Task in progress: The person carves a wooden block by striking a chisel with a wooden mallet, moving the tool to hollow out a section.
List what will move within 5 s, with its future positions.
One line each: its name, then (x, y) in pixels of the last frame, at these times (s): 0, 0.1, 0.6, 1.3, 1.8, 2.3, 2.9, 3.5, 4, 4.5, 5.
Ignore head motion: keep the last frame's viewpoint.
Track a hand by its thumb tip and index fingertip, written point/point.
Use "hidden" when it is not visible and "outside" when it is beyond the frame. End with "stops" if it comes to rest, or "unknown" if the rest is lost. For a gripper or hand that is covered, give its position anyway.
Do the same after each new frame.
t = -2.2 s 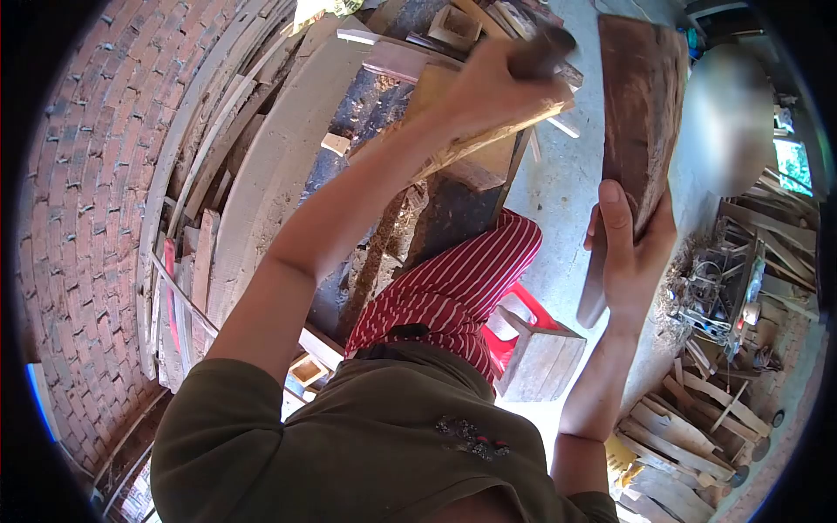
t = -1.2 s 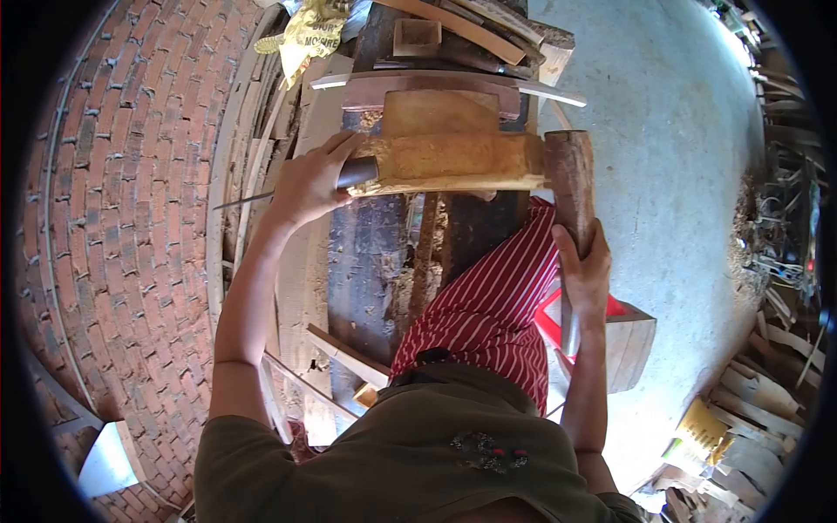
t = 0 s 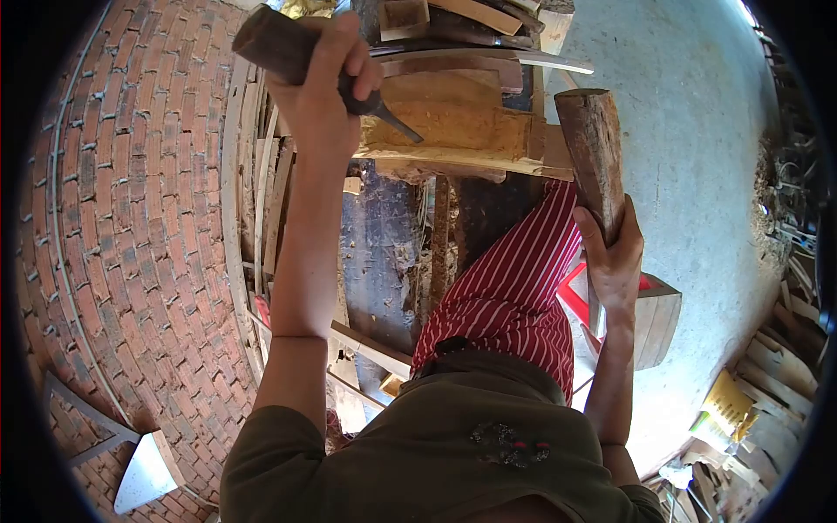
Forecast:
chisel with dark wooden handle: (333, 76) (335, 76) (345, 78) (338, 94) (372, 77) (379, 82) (334, 134) (375, 90) (389, 113) (390, 101) (384, 85)
long wooden club mallet: (599, 191) (598, 192) (584, 188) (516, 104) (603, 118) (640, 87) (541, 125) (654, 167) (614, 116) (542, 106) (632, 138)
left hand: (335, 28)/(338, 37) (352, 34)/(349, 42) (369, 42)/(373, 54) (370, 53)/(358, 56) (402, 43)/(403, 51) (424, 57)/(412, 62) (346, 91)/(337, 98) (410, 56)/(410, 56) (442, 103)/(419, 88) (438, 74)/(422, 80) (417, 50)/(421, 50)
right hand: (579, 208)/(596, 215) (578, 209)/(594, 215) (565, 207)/(586, 211) (490, 157)/(547, 94) (556, 152)/(580, 108) (389, 91)/(503, 4) (506, 178)/(557, 122) (591, 187)/(615, 127) (428, 89)/(511, 34) (487, 180)/(534, 93) (575, 148)/(593, 81)

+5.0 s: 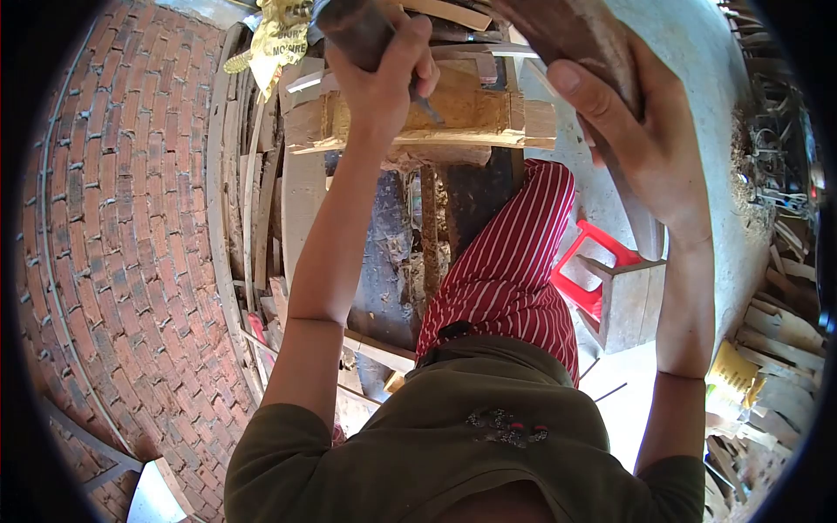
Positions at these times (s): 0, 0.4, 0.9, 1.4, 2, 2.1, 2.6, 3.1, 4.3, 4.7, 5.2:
chisel with dark wooden handle: (383, 56) (391, 59) (380, 49) (389, 53) (396, 77) (398, 86) (368, 66) (388, 81) (373, 98) (341, 72) (364, 75)
long wooden club mallet: (598, 68) (573, 52) (587, 28) (584, 17) (520, 1) (467, 28) (544, 51) (550, 14) (413, 41) (511, 56) (434, 31)
left hand: (411, 26)/(414, 26) (418, 32)/(423, 36) (418, 15)/(414, 17) (428, 30)/(429, 36) (446, 73)/(430, 56) (421, 50)/(410, 47) (404, 28)/(395, 38) (443, 72)/(429, 63) (416, 77)/(402, 65) (351, 29)/(348, 39) (402, 40)/(391, 44)
right hand: (553, 69)/(560, 36) (530, 66)/(541, 38) (539, 11)/outside outside (457, 72)/(489, 12) (455, 109)/outside (501, 83)/(523, 49) outside (380, 80)/(436, 26) (478, 99)/(508, 60) (426, 81)/(467, 13)

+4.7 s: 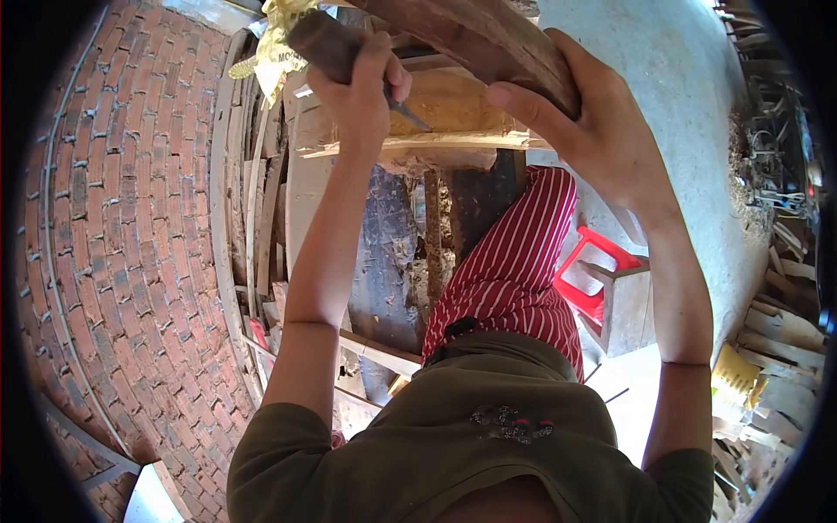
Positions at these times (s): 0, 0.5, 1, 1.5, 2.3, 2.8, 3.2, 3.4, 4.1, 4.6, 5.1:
chisel with dark wooden handle: (361, 72) (384, 75) (336, 92) (389, 77) (361, 84) (396, 82) (360, 89) (348, 72) (413, 53) (421, 94) (394, 52)
long wooden club mallet: (521, 60) (457, 34) (505, 66) (502, 36) (551, 81) (477, 46) (520, 66) (551, 75) (636, 79) (506, 54) (580, 61)
left hand: (372, 32)/(369, 41) (419, 44)/(409, 48) (324, 58)/(329, 73) (418, 52)/(406, 52) (375, 49)/(372, 55) (434, 60)/(423, 64) (369, 50)/(369, 59) (347, 33)/(346, 41) (445, 26)/(439, 29) (459, 64)/(434, 65) (424, 24)/(423, 33)
right hand: (492, 97)/(517, 64) (451, 77)/(485, 20) (475, 112)/(508, 68) (442, 101)/(471, 32) (530, 122)/(560, 92) (467, 88)/(499, 50) (498, 105)/(532, 62) (535, 114)/(562, 92) outside (473, 65)/(520, 33) (524, 87)/(558, 55)

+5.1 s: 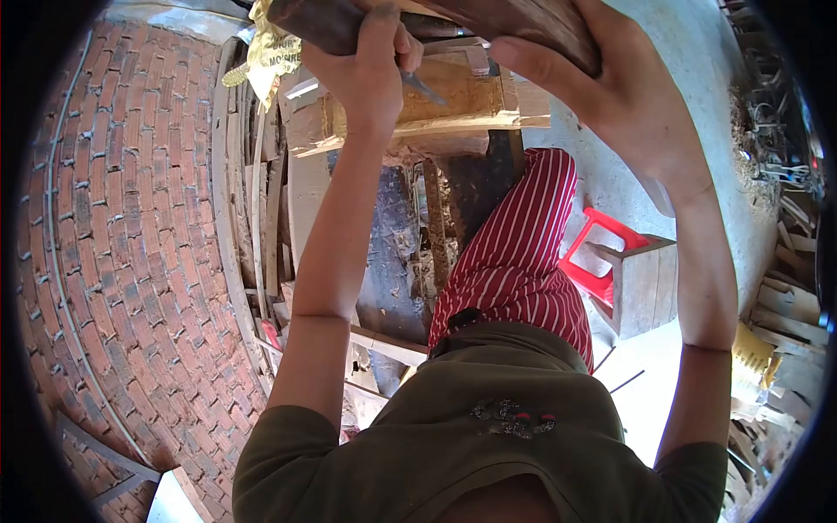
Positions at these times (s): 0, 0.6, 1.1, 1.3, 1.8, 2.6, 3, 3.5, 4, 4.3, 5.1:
chisel with dark wooden handle: (362, 44) (415, 68) (374, 49) (363, 48) (399, 43) (376, 59) (379, 58) (395, 69) (380, 51) (405, 44) (358, 50)
long wooden club mallet: (543, 26) (481, 17) (542, 23) (552, 39) (597, 56) (557, 44) (565, 55) (530, 21) (548, 42) (593, 31) (550, 57)
left hand: (389, 14)/(389, 22) (457, 34)/(450, 50) (399, 25)/(391, 27) (386, 17)/(376, 22) (444, 33)/(435, 40) (403, 34)/(397, 37) (409, 35)/(408, 41) (427, 47)/(420, 56) (401, 27)/(402, 35) (424, 36)/(415, 47) (367, 16)/(362, 27)
right hand: (480, 59)/(522, 25) (464, 49)/(492, 1) (480, 41)/outside (520, 79)/(547, 43) outside (481, 67)/(522, 36) outside (381, 25)/outside (514, 66)/(538, 46) outside (522, 97)/(546, 65)

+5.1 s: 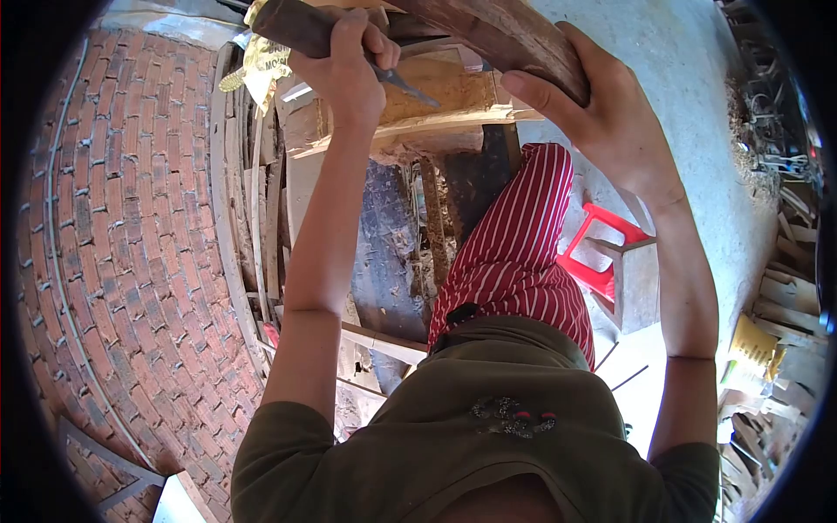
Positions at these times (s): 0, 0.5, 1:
chisel with dark wooden handle: (345, 50) (384, 42) (394, 53)
long wooden club mallet: (534, 47) (508, 14) (529, 15)
left hand: (354, 16)/(349, 27) (373, 22)/(368, 27) (434, 34)/(427, 39)
right hand: (506, 87)/(531, 56) (432, 44)/outside (475, 54)/(508, 3)

